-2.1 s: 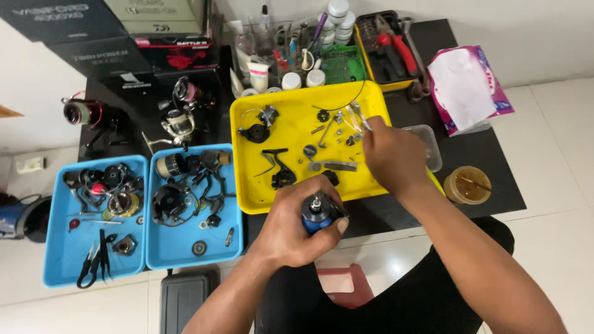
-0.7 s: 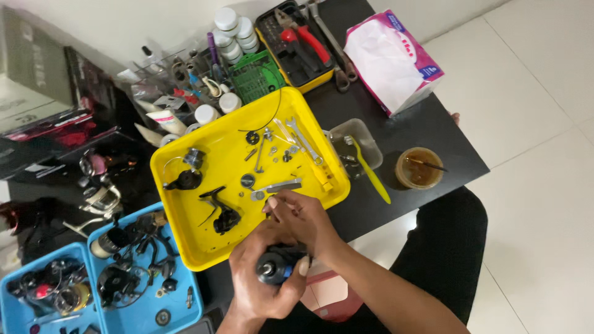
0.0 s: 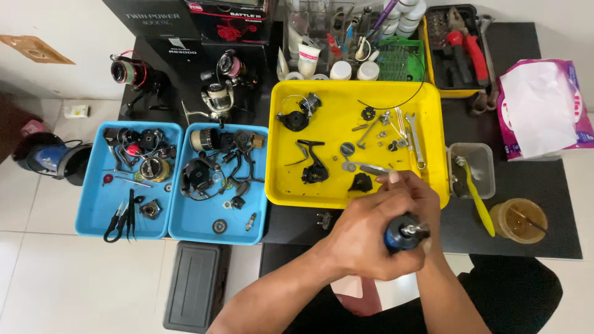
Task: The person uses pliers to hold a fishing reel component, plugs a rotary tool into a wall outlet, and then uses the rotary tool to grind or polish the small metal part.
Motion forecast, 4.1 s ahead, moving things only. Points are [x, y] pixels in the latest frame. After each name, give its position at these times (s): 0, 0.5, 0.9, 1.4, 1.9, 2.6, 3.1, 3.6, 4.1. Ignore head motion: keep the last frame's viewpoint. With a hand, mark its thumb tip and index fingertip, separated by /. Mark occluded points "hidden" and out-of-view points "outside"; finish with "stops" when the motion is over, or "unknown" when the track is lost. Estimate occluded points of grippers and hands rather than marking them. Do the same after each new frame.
blue rotary tool with black power cord: [403, 234] [339, 223] [352, 211] [351, 199] [342, 222] [335, 262] [346, 262] [349, 257] [360, 240]
red-handled pliers: [462, 46] [462, 46] [462, 46] [464, 32] [515, 46] [399, 205] [412, 219] [414, 220] [418, 211]
left hand: [419, 245]/[412, 219] [365, 226]/[363, 214] [376, 214]/[367, 200] [375, 203]/[364, 188] [374, 215]/[370, 201] [370, 272]/[366, 253] [387, 274]/[376, 253] [391, 268]/[379, 252] [393, 234]/[386, 216]
right hand: [389, 178]/[381, 182] [334, 170]/[329, 180] [444, 47]/[470, 37] [453, 54]/[475, 48] [494, 83]/[488, 50] [410, 202]/[406, 167] [435, 209]/[423, 185] [437, 219]/[424, 190] [445, 220]/[433, 188]

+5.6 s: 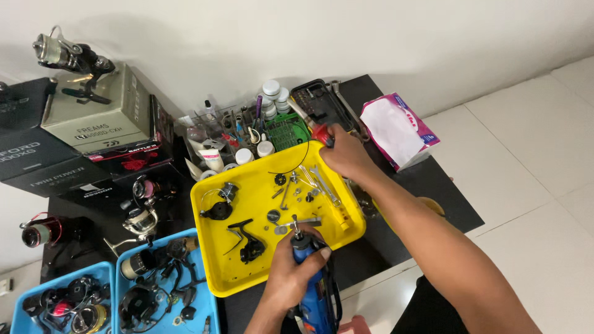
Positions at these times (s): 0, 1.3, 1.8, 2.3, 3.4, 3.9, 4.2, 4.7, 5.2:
blue rotary tool with black power cord: [313, 283] [295, 264] [287, 270] [277, 319] [284, 310] [270, 289] [261, 287] [214, 296] [222, 304]
red-handled pliers: [320, 133] [325, 109] stops
left hand: [326, 251]/[319, 243] [285, 221]/[292, 219] [277, 231]/[285, 223] [246, 273]/[257, 242] outside/[280, 323] outside/[238, 310] outside outside outside
right hand: [324, 152]/[323, 140] [316, 124]/[331, 106] [280, 201]/[274, 195] [272, 332]/[269, 277] outside/[226, 304] outside/[242, 292] [254, 313]/[251, 276] [207, 320]/[202, 271] [219, 330]/[201, 299]

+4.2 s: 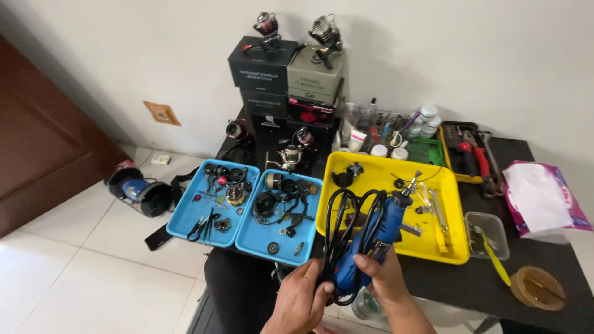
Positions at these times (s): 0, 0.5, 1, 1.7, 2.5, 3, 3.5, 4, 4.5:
blue rotary tool with black power cord: [373, 239] [352, 217] [353, 225] [384, 230] [481, 219] [538, 203] [515, 202] [487, 201] [499, 195]
left hand: [331, 280]/[326, 270] [301, 264]/[297, 248] [305, 267]/[309, 251] [336, 267]/[334, 268] [241, 232]/[241, 223] [177, 216]/[175, 210] unknown
right hand: [356, 255]/[359, 233] [340, 228]/[340, 202] [343, 241]/[330, 219] [375, 233]/[368, 216] [501, 217]/[468, 199] [577, 205]/[513, 173] [541, 190]/[497, 176] [507, 197]/[468, 184] [525, 188]/[478, 163]

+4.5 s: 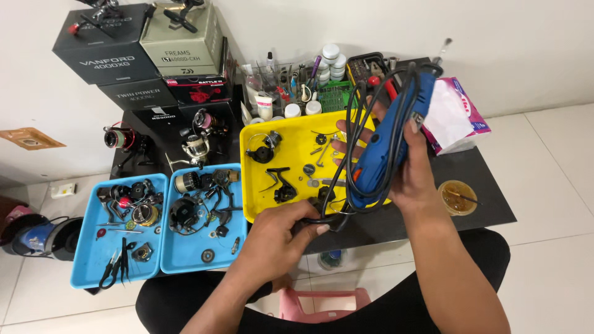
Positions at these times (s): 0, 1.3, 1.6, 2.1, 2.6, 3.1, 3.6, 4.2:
blue rotary tool with black power cord: [392, 137] [367, 164] [378, 160] [384, 173] [413, 199] [407, 196] [491, 217] [478, 205]
left hand: [325, 228]/[316, 223] [318, 183]/[322, 193] [322, 195]/[323, 186] [323, 221]/[297, 196] [340, 195]/[309, 185] [352, 170]/[329, 163] [335, 169]/[315, 133] [506, 81]/[476, 119]
right hand: [409, 125]/[368, 105] [362, 142]/[349, 140] [388, 149]/[369, 108] [394, 159]/[368, 135] [437, 194]/[398, 154] [417, 189]/[389, 160] [503, 204]/[469, 183] [469, 209]/[440, 187]

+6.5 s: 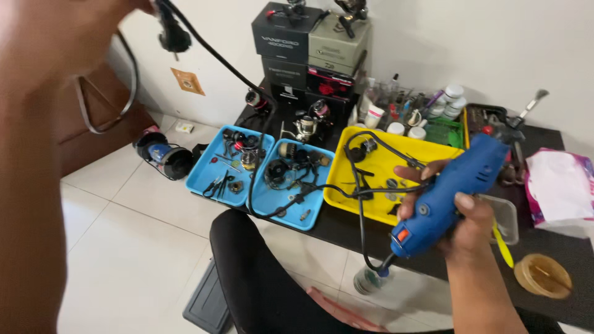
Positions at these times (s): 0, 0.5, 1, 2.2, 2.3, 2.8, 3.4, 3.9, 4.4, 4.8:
blue rotary tool with black power cord: [449, 197] [326, 162] [291, 154] [269, 164] [266, 162] [232, 132] [221, 84] [190, 71] [163, 47] [133, 22]
left hand: outside/[150, 3] [199, 31]/[191, 44] [226, 69]/[219, 76] [122, 73]/[130, 62] [126, 70]/[127, 77] [147, 41]/[145, 59] [168, 55]/[159, 86] [98, 73]/[109, 82] [61, 0]/[112, 44] outside/[86, 7]
right hand: [458, 201]/[426, 175] [343, 159]/[321, 153] [310, 166]/[294, 168] [277, 160]/[257, 162] [272, 158]/[254, 162] [219, 100]/[206, 111] [221, 92]/[211, 102] [177, 60]/[177, 87] [166, 56]/[180, 77] [135, 25]/[152, 51]

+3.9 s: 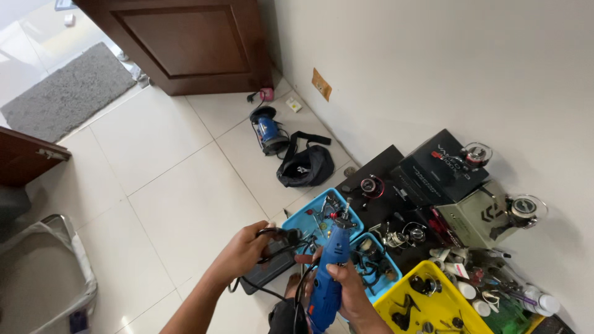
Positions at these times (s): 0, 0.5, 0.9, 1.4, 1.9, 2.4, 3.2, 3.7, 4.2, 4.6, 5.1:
blue rotary tool with black power cord: [330, 276] [323, 266] [315, 268] [255, 297] [138, 307] [189, 221] [264, 155] [272, 153] [283, 146] [286, 143] [287, 143]
left hand: [271, 229]/[275, 242] [277, 215]/[290, 217] [285, 248]/[290, 224] [230, 280]/[243, 256] [111, 285]/[129, 264] [161, 205]/[169, 192] [265, 116]/[271, 117] [290, 119]/[292, 127] [305, 107]/[308, 116] [310, 104]/[312, 113] [313, 101]/[313, 110]
right hand: [327, 265]/[315, 257] [321, 252]/[320, 242] [314, 256]/[314, 243] [252, 277]/[260, 268] [138, 280]/[151, 273] [191, 205]/[204, 207] [260, 137]/[264, 139] [269, 135]/[271, 139] [279, 127]/[280, 131] stops

